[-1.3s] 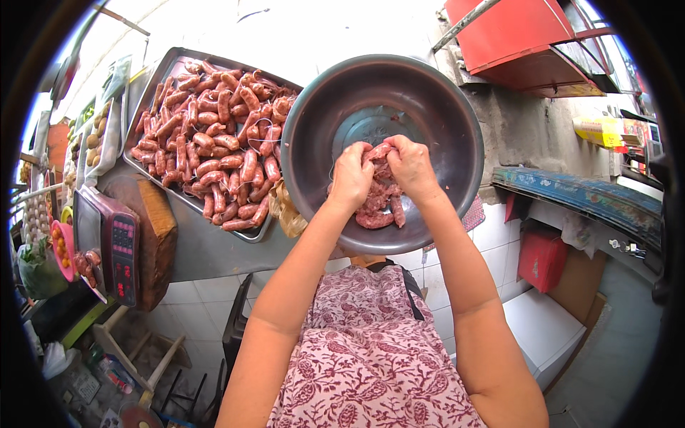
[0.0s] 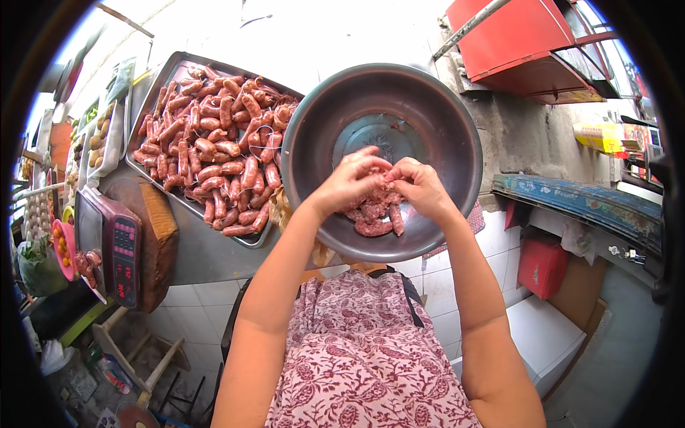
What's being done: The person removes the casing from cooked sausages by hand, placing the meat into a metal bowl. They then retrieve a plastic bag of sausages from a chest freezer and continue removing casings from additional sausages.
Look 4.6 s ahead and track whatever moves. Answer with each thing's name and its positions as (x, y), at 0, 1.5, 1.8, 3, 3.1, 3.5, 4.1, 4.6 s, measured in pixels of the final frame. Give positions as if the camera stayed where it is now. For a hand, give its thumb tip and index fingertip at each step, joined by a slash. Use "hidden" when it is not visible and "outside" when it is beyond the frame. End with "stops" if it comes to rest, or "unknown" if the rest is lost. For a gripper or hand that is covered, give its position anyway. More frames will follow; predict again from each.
sausage with thin casing: (385, 178) (402, 100) (270, 96) hidden hidden hidden hidden hidden
sausage with thin casing: hidden (356, 177) (362, 174) (382, 169) (382, 168) (379, 167) (375, 170) (371, 171)
left hand: (382, 182)/(386, 168) (361, 204)/(364, 197) (356, 179)/(357, 169) (381, 167)/(382, 158) (380, 166)/(382, 158) (375, 151)/(378, 153) (362, 159)/(363, 156) (375, 180)/(388, 174)
right hand: (392, 183)/(387, 179) (419, 104)/(414, 102) (291, 78)/(274, 73) (398, 175)/(395, 170) (399, 175)/(396, 169) (386, 178)/(381, 178) (389, 171)/(388, 170) (380, 172)/(383, 172)

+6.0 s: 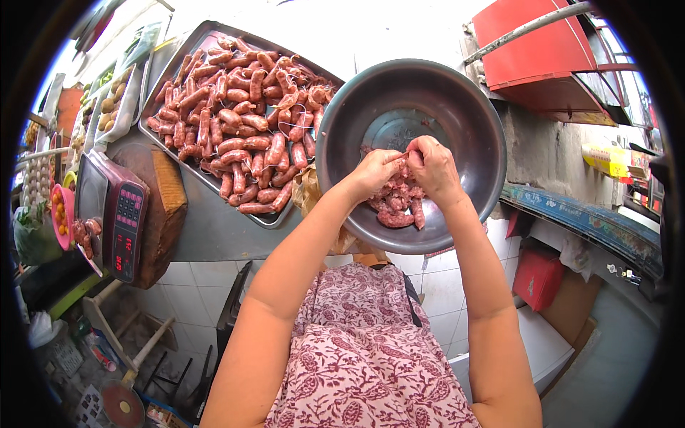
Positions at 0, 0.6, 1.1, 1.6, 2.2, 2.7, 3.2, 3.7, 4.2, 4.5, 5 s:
sausage with thin casing: (408, 159) (423, 137) (319, 77) (284, 81) hidden hidden hidden hidden hidden hidden hidden
sausage with thin casing: (417, 214) (417, 214) (417, 214) (417, 210) (417, 204) (443, 175) (390, 175) (399, 182) (408, 188) (405, 185) (402, 179)
left hand: (405, 161)/(405, 170) (396, 171)/(389, 179) (383, 196)/(385, 167) (387, 202)/(395, 173) (376, 157)/(381, 144) (369, 192)/(371, 186) (381, 179)/(385, 187) (401, 182)/(401, 191) (405, 190)/(404, 198) (404, 186)/(404, 193) (394, 184)/(391, 187)
right hand: (414, 151)/(414, 148) (443, 134)/(442, 133) (339, 64)/(331, 62) (295, 94)/(293, 95) (420, 209)/(424, 189) (436, 178)/(434, 167) (408, 180)/(401, 165) (407, 185)/(402, 173) (413, 191)/(406, 193) (411, 184)/(405, 186) (406, 180)/(402, 179)

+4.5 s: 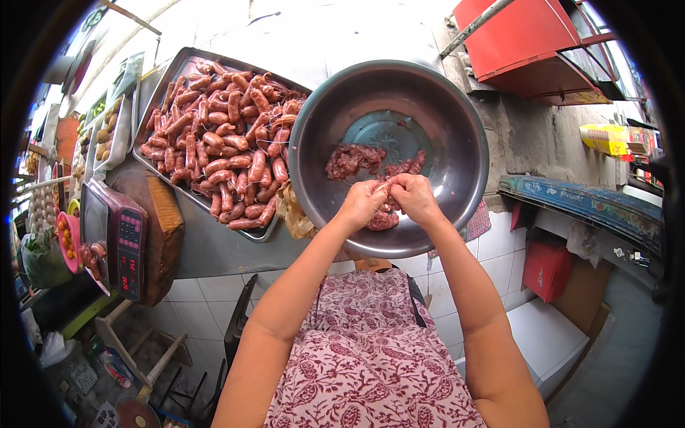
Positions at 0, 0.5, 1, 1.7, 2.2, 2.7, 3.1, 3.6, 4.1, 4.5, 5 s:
sausage with thin casing: (383, 189) (383, 183) (391, 178) (385, 186) (387, 177) (393, 186) (393, 178) (392, 175) (365, 80) (285, 99) hidden
left hand: (386, 190)/(387, 197) (378, 188)/(376, 192) (383, 188)/(382, 185) (381, 188)/(383, 190) (373, 176)/(376, 176) (366, 192)/(378, 191) (386, 178)/(398, 175) (389, 175)/(393, 179) (351, 202)/(356, 194) (361, 210)/(360, 203) (346, 203)/(346, 200)
right hand: (393, 187)/(388, 189) (388, 183)/(385, 183) (397, 174)/(394, 174) (393, 177)/(389, 175) (400, 175)/(397, 175) (414, 172)/(409, 170) (398, 178)/(398, 178) (397, 171)/(401, 169) (402, 86)/(397, 82) (325, 95)/(310, 83) (406, 193)/(402, 190)

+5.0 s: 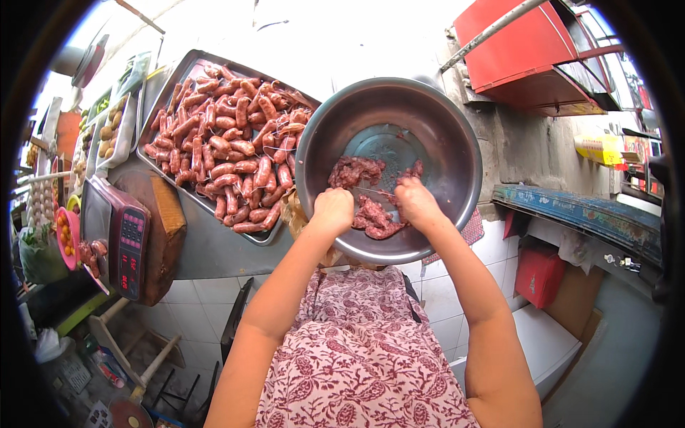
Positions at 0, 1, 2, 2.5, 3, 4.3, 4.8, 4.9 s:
torn sausage piece with string: (394, 197) (394, 201) (387, 198) (397, 192) (394, 170) (343, 176) (345, 183) (342, 182)
left hand: (346, 209)/(346, 207) (408, 204)/(405, 204) (383, 178)/(390, 185) (394, 182)/(405, 190) (396, 170)/(403, 176) (345, 187)/(346, 181) stops
right hand: (403, 201)/(400, 198) (416, 211)/(412, 201) (397, 214)/(401, 203) (408, 198)/(410, 200) (400, 167)/(405, 167) (366, 209)/(365, 206) (373, 200)/(372, 198) (364, 203)/(364, 201)

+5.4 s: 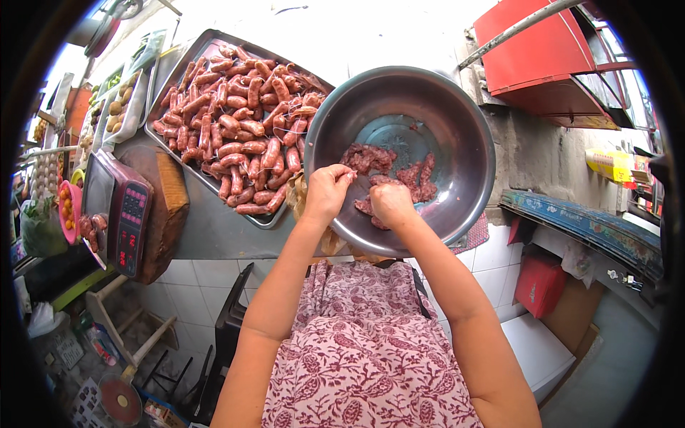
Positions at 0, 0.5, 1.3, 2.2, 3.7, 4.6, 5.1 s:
torn sausage piece with string: (349, 174) (355, 177) (368, 174) (397, 166) (326, 97) (322, 95) hidden
left hand: (350, 175)/(352, 174) (354, 176)/(358, 177) (363, 171)/(372, 172) (390, 163)/(404, 166) (392, 205)/(387, 197) (386, 202)/(382, 191) (333, 155)/(373, 156)
right hand: (376, 199)/(379, 198) (373, 198)/(377, 197) (402, 193)/(399, 194) (400, 164)/(396, 166) (323, 97)/(327, 90) (332, 86)/(331, 86) (359, 127)/(344, 121)

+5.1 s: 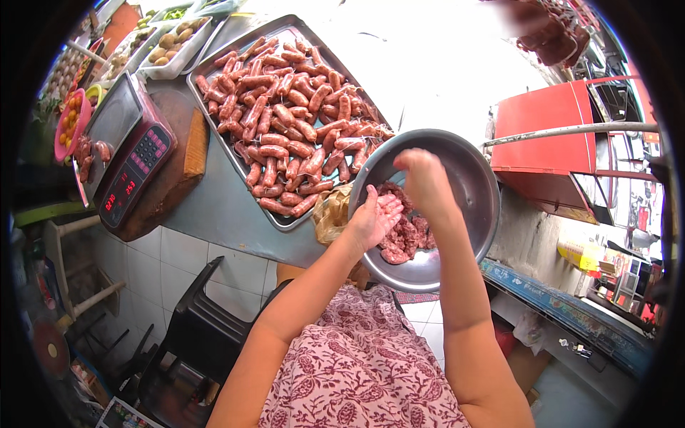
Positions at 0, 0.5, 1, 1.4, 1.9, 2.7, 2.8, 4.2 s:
left hand: (368, 185)/(396, 197) (382, 197)/(405, 204) (421, 187)/(459, 207) (388, 233)/(390, 223) (388, 237)/(412, 212) (383, 211)/(415, 190) (436, 252)/(447, 240) (462, 398)/(461, 399)
right hand: (408, 171)/(397, 161) (395, 247)/(394, 222) (459, 219)/(466, 206) (413, 240)/(428, 228) (407, 258)/(430, 249) (425, 292)/(434, 283) (434, 325)/(437, 321) (401, 423)/(398, 425)

